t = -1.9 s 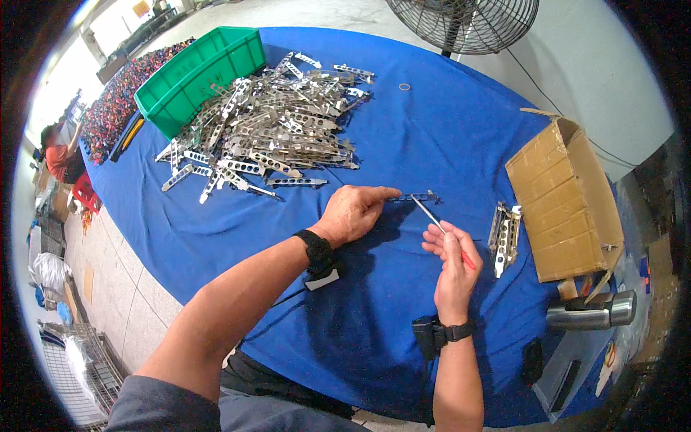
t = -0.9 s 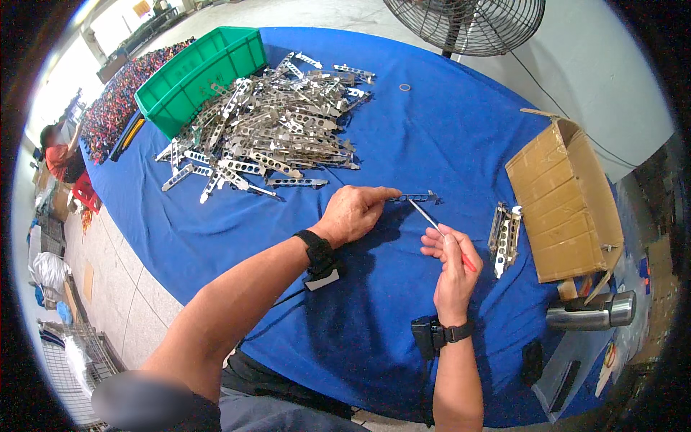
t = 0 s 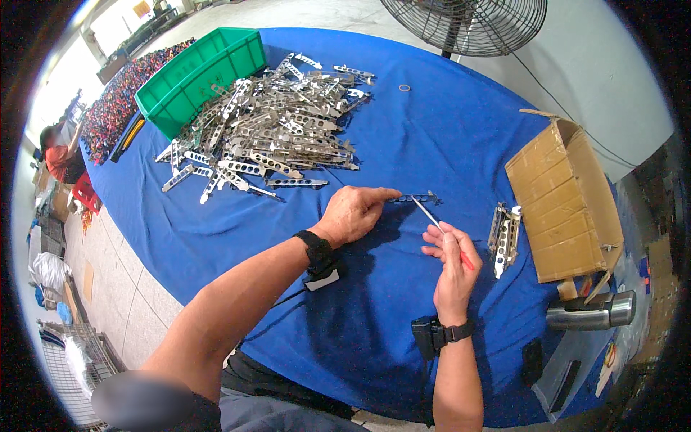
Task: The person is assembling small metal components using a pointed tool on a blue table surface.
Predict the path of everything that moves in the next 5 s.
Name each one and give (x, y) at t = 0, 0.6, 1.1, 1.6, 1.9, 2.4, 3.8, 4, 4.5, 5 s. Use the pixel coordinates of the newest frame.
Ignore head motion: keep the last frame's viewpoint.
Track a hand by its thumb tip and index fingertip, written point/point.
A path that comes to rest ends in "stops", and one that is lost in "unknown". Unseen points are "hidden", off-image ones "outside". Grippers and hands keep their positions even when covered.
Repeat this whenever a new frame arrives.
thin pointed file with red handle: (444, 231) (442, 234) (444, 234) (442, 235) (442, 234) (440, 235) (431, 236) stops
right hand: (451, 232)/(438, 225) (452, 233)/(440, 226) (454, 233)/(440, 227) (451, 235)/(438, 229) (451, 235)/(438, 228) (450, 233)/(435, 227) (435, 235)/(423, 229) stops

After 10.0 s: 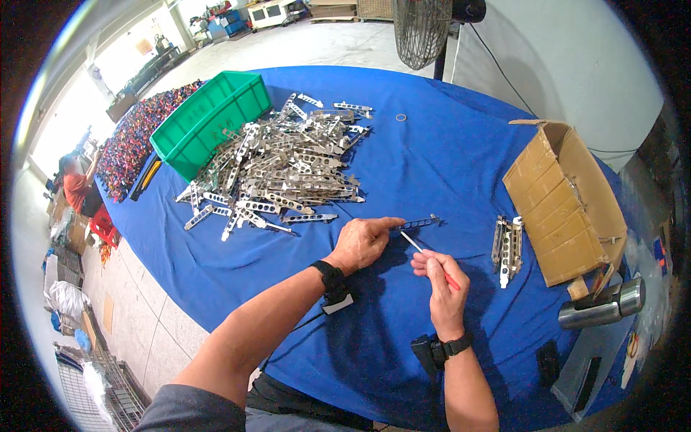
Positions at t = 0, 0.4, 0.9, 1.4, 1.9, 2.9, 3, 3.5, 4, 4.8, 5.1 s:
thin pointed file with red handle: (430, 259) (432, 260) (430, 260) (430, 260) (430, 260) (511, 265) (517, 265) (537, 269) (455, 254) stops
perforated metal strip: (418, 222) (418, 223) (418, 223) (418, 223) (421, 224) (482, 262) (480, 261) (506, 267) hidden hidden hidden
left hand: (385, 232)/(401, 221) (386, 232)/(401, 221) (385, 233)/(401, 222) (388, 229)/(401, 220) (391, 233)/(402, 221) (400, 238)/(402, 227) (399, 238)/(401, 227) (399, 240)/(401, 227) (396, 236)/(398, 225) (276, 224)/(291, 211) (283, 217)/(299, 205)
right hand: (433, 258)/(423, 253) (433, 258)/(423, 253) (433, 258)/(423, 252) (433, 257)/(423, 252) (433, 258)/(424, 252) (518, 250)/(507, 264) (523, 250)/(511, 263) (541, 252)/(531, 267) (492, 243)/(481, 256) (481, 241)/(471, 255) (482, 241)/(471, 255)

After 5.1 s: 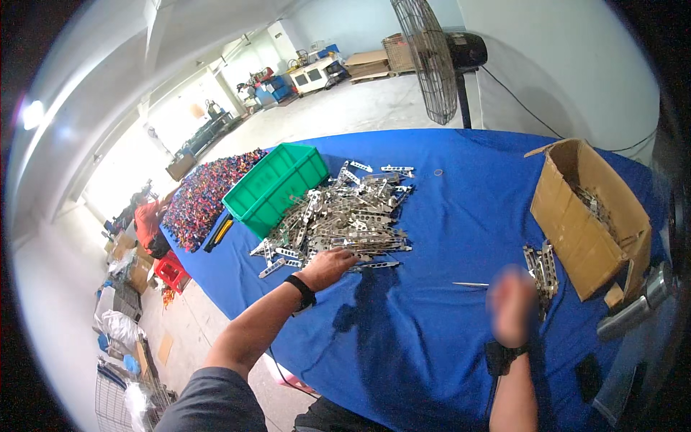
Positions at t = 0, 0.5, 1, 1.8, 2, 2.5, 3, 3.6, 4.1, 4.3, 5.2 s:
perforated metal strip: hidden hidden hidden hidden hidden hidden (364, 232) (414, 260) (413, 266) (400, 269) (430, 265)
left hand: (344, 267)/(357, 257) (379, 264)/(392, 253) (365, 278)/(375, 265) (361, 241)/(363, 238) (362, 235)/(364, 235) (349, 232)/(352, 232) (368, 241)/(369, 224) (419, 251)/(419, 256) (417, 253)/(419, 266) (405, 259)/(402, 263) (420, 267)/(420, 260)

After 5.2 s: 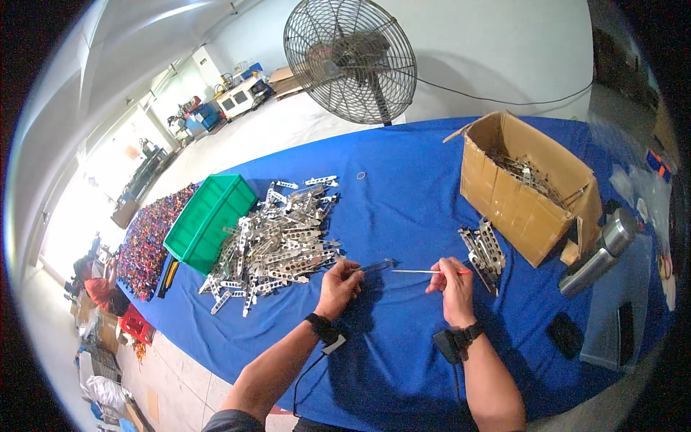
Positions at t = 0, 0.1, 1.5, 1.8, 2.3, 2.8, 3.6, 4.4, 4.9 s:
perforated metal strip: (370, 268) (373, 267) (389, 261) stops
left hand: (360, 272)/(359, 266) (365, 273)/(364, 268) (367, 270)/(376, 260) stops
right hand: (443, 258)/(434, 271) (441, 258)/(432, 270) (435, 267)/(427, 269) stops

